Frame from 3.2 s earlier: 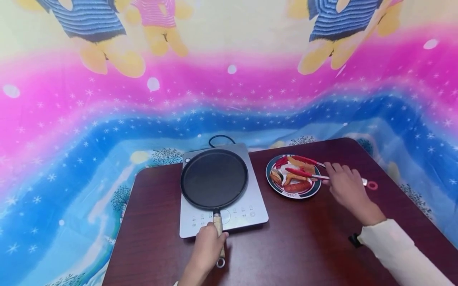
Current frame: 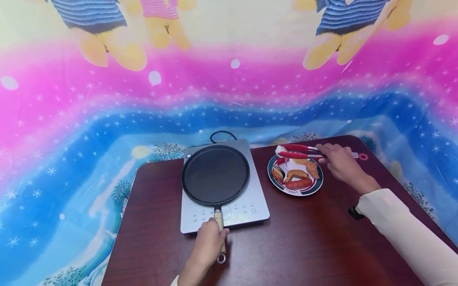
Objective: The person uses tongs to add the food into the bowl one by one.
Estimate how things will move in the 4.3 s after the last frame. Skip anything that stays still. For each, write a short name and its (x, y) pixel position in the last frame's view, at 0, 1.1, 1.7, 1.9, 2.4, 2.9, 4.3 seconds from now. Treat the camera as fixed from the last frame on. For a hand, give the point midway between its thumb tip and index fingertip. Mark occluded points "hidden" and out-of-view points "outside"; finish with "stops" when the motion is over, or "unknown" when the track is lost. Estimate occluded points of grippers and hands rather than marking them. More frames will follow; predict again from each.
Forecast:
red-tipped metal tongs: (320, 153) (269, 138) (251, 138) (246, 139) (239, 141) (234, 144) (230, 149)
white shrimp with pink tail: (283, 150) (235, 139) (219, 144) (217, 145) (211, 148) (209, 150) (208, 151)
right hand: (322, 152) (271, 136) (252, 137) (248, 137) (240, 140) (234, 143) (232, 148)

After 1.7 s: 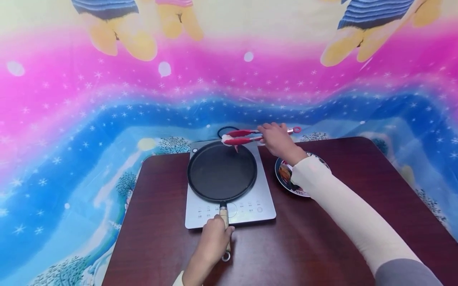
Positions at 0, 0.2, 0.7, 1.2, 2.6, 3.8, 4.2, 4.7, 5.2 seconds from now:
red-tipped metal tongs: (260, 135) (256, 136) (248, 138) (242, 141) (238, 146) (273, 147) (296, 153) (318, 171) (322, 187)
white shrimp with pink tail: (228, 141) (226, 141) (220, 144) (217, 146) stops
right hand: (262, 134) (257, 135) (249, 137) (243, 140) (240, 145) (276, 146) (299, 153) (320, 169) (323, 187)

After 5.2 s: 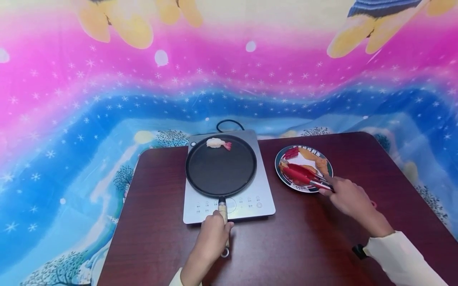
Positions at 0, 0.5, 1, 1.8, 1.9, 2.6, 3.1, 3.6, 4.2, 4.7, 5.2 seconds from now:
red-tipped metal tongs: (323, 184) (319, 184) (315, 183) (318, 182) (318, 182) (303, 162) (283, 153) (274, 148) (264, 150) stops
small reddish-brown food piece: (284, 169) (284, 169) (284, 169) (286, 169) (286, 169) (270, 151) (252, 144) (247, 142) (241, 145) stops
right hand: (325, 184) (319, 185) (315, 185) (319, 183) (318, 182) (302, 162) (283, 152) (276, 151) (268, 152) stops

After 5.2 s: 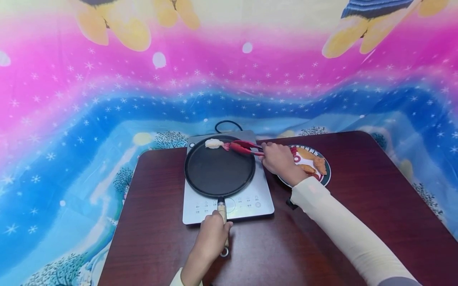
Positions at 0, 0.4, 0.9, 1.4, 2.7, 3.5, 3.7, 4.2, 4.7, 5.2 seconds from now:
red-tipped metal tongs: (260, 151) (261, 151) (261, 150) (271, 145) (322, 146) (322, 148) (323, 149) (321, 153) (318, 152) (309, 152)
red meat slice: (293, 151) (293, 151) (293, 151) (293, 151) (293, 151) (293, 151) (293, 151) (287, 153) (282, 150) (272, 148)
right hand: (264, 153) (264, 153) (264, 152) (272, 145) (324, 145) (325, 149) (326, 150) (326, 154) (319, 154) (310, 153)

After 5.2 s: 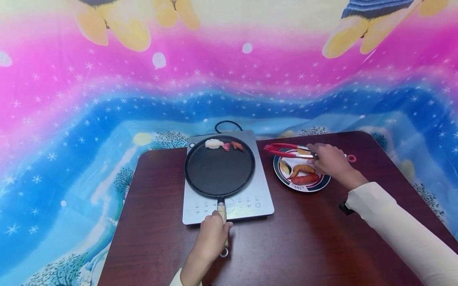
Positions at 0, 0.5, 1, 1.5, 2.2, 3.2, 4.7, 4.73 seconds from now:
red-tipped metal tongs: (309, 153) (295, 151) (281, 154) (268, 152) (253, 152) (236, 151) (230, 152) (230, 152)
red meat slice: (272, 149) (258, 148) (245, 151) (231, 149) (218, 151) (204, 154) (201, 155) (201, 155)
right hand: (310, 154) (296, 153) (282, 155) (267, 153) (253, 153) (236, 151) (232, 153) (232, 153)

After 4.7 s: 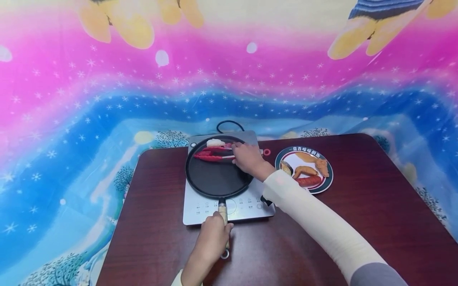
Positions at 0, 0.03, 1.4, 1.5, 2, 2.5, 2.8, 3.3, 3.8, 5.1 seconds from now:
red-tipped metal tongs: (232, 153) (232, 153) (305, 160) (313, 161) (333, 177) (344, 175) (343, 173) (342, 173) (344, 170) (324, 163)
sausage: (309, 181) (309, 181) (309, 181) (309, 181) (309, 181) (309, 181) (309, 181) (309, 180) (308, 171) (289, 164)
right hand: (234, 153) (234, 153) (304, 160) (312, 163) (332, 178) (346, 176) (347, 174) (345, 174) (346, 170) (325, 163)

